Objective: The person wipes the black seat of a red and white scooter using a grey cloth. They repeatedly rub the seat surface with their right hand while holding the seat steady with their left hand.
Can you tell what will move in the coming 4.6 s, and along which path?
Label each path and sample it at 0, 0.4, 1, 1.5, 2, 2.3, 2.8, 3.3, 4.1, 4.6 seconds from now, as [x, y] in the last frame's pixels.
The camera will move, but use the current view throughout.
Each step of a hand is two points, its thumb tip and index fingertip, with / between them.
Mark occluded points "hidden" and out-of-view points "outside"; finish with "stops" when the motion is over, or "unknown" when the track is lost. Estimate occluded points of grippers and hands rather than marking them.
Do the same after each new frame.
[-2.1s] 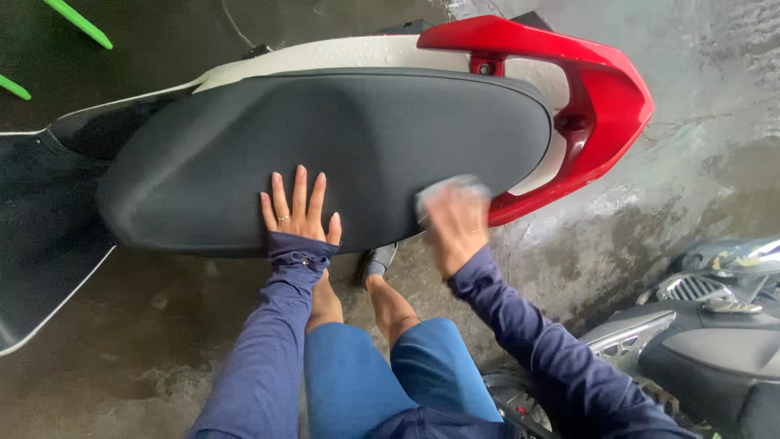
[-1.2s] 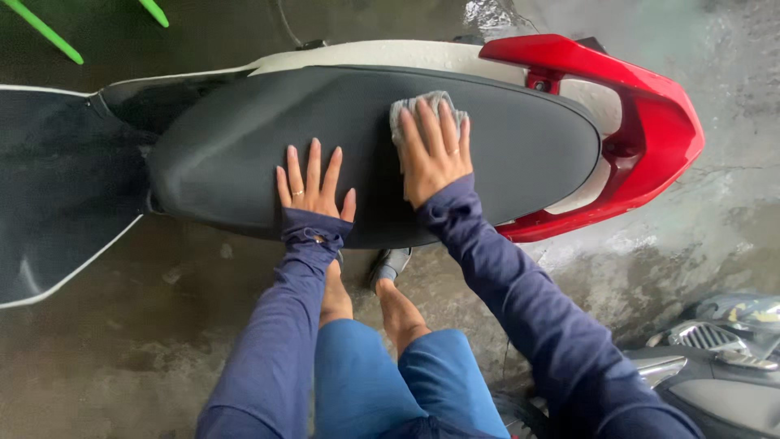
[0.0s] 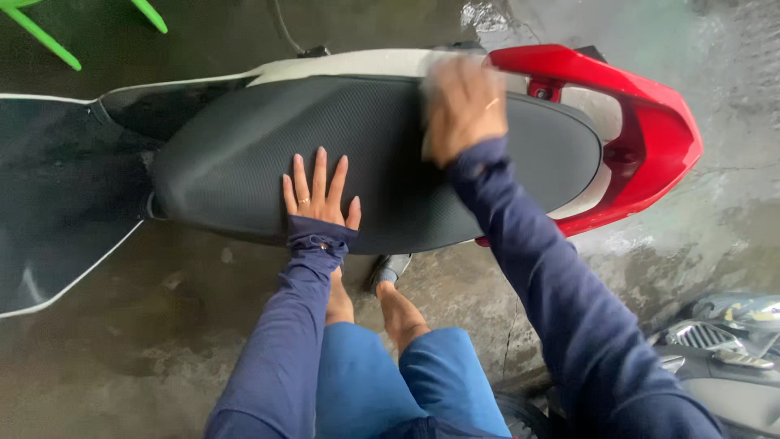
grey cloth: [457, 83] [475, 96] [524, 99] [532, 131] [542, 186] [526, 202] [466, 168] [402, 186] [419, 73] [405, 119]
right hand: [448, 99]/[436, 61] [445, 119]/[451, 84] [497, 119]/[508, 80] [511, 146]/[506, 113] [517, 201]/[524, 173] [512, 220]/[508, 193] [444, 190]/[444, 160] [390, 211]/[375, 187] [412, 87]/[394, 47] [394, 146]/[376, 120]

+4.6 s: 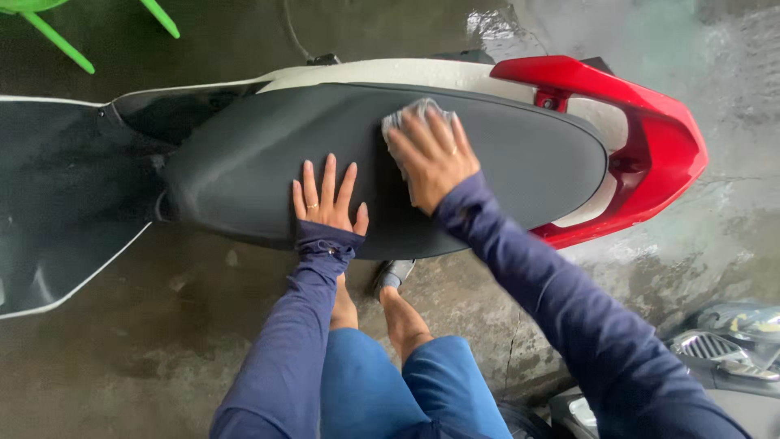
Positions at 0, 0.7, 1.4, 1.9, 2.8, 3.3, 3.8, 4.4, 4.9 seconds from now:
grey cloth: [417, 128] [494, 98] [552, 108] [579, 153] [484, 197] [410, 162] [374, 69] [379, 85] [375, 112]
left hand: [363, 204]/[356, 165] [361, 205]/[351, 163] [358, 205]/[349, 165] [359, 202]/[350, 162] [357, 205]/[349, 164] [380, 199]/[374, 159] [404, 83]/[393, 50] [403, 115]/[395, 70] [400, 145]/[401, 109]
right hand: [405, 153]/[389, 128] [486, 120]/[479, 87] [527, 123]/[530, 87] [559, 161]/[565, 135] [468, 209]/[460, 189] [387, 203]/[389, 157] [467, 179]/[475, 136] [469, 180]/[477, 135] [470, 185]/[477, 137]

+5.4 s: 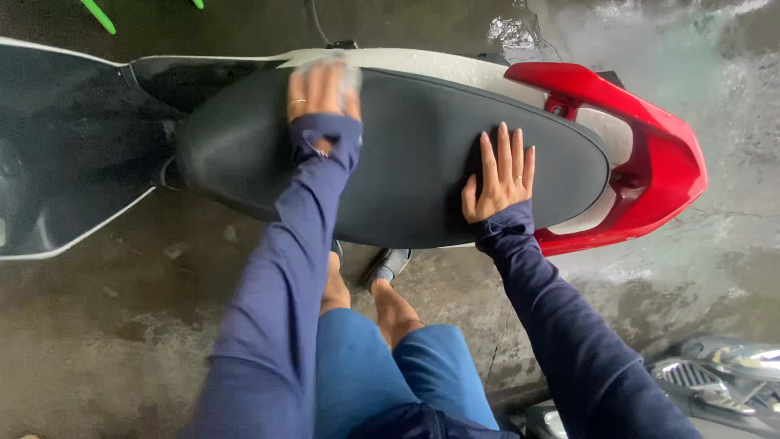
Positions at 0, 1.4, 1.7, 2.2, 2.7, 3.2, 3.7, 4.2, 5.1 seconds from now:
grey cloth: [329, 77] [310, 150] [292, 173] [227, 174] [369, 175] [425, 132] [403, 74] [424, 106] [353, 124]
left hand: [347, 94]/[341, 63] [326, 175]/[338, 151] [307, 199]/[319, 176] [265, 187]/[261, 167] [382, 200]/[388, 180] [442, 164]/[447, 132] [417, 99]/[418, 59] [436, 138]/[450, 105] [369, 156]/[375, 121]

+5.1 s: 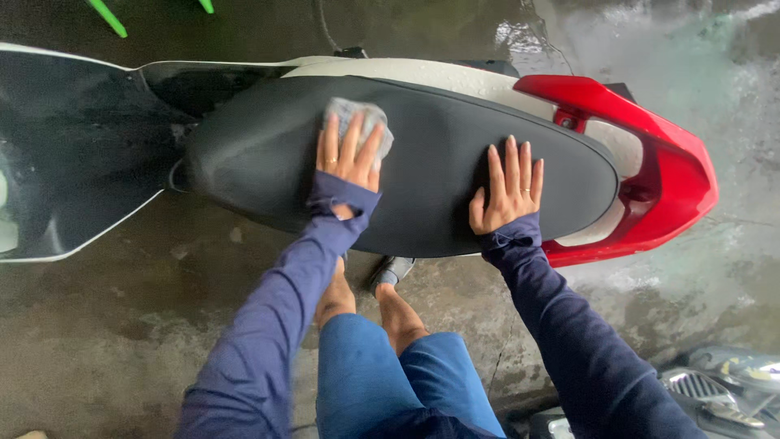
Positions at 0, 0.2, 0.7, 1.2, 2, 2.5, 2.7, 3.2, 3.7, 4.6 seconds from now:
grey cloth: [358, 129] [304, 104] [288, 127] [283, 180] [357, 186] [424, 157] [414, 97] [414, 104] [366, 95] [289, 119]
left hand: [374, 162]/[380, 127] [331, 121]/[314, 85] [317, 156]/[313, 127] [303, 201]/[308, 183] [389, 212]/[385, 187] [440, 183]/[448, 152] [435, 135]/[438, 91] [428, 133]/[426, 86] [383, 121]/[375, 83] [311, 145]/[300, 108]

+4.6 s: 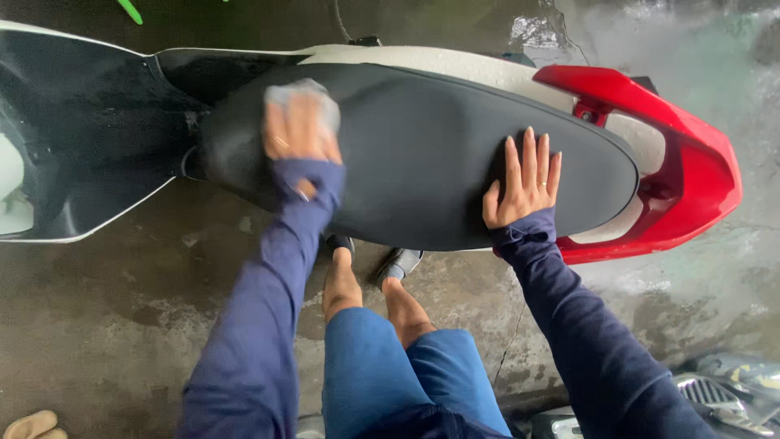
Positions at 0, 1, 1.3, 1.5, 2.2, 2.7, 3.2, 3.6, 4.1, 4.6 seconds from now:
grey cloth: [303, 109] [306, 180] [452, 156] [459, 154] [477, 89] [471, 131] [546, 97] [543, 161] [614, 197] [532, 203]
left hand: [324, 135]/[316, 98] [325, 186]/[312, 166] [462, 185]/[452, 147] [409, 188]/[409, 154] [389, 200]/[392, 160] stops
right hand: [496, 185]/[510, 138] [495, 184]/[509, 137] [483, 182]/[503, 141] [426, 182]/[440, 145] [451, 119]/[448, 80] [453, 146]/[452, 115] [513, 116]/[529, 84] [525, 164]/[532, 133] [577, 201]/[605, 177] [504, 221]/[516, 197]

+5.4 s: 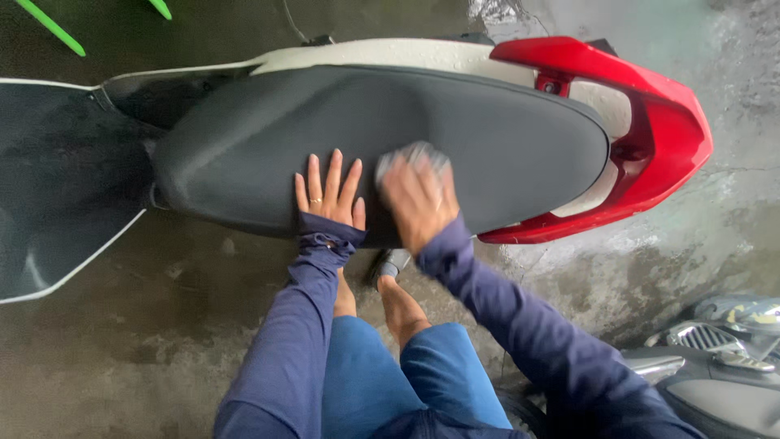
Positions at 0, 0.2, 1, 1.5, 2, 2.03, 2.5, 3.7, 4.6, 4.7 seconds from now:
grey cloth: [412, 169] [412, 102] [404, 107] [448, 70] [444, 110] [462, 93] [497, 114] [570, 180] [431, 166] [402, 205]
right hand: [395, 194]/[385, 166] [390, 141]/[384, 110] [397, 131]/[378, 90] [426, 100]/[424, 62] [439, 138]/[428, 106] [452, 117]/[444, 84] [476, 133]/[477, 92] [546, 195]/[565, 167] [406, 200]/[397, 170] [391, 224]/[375, 198]

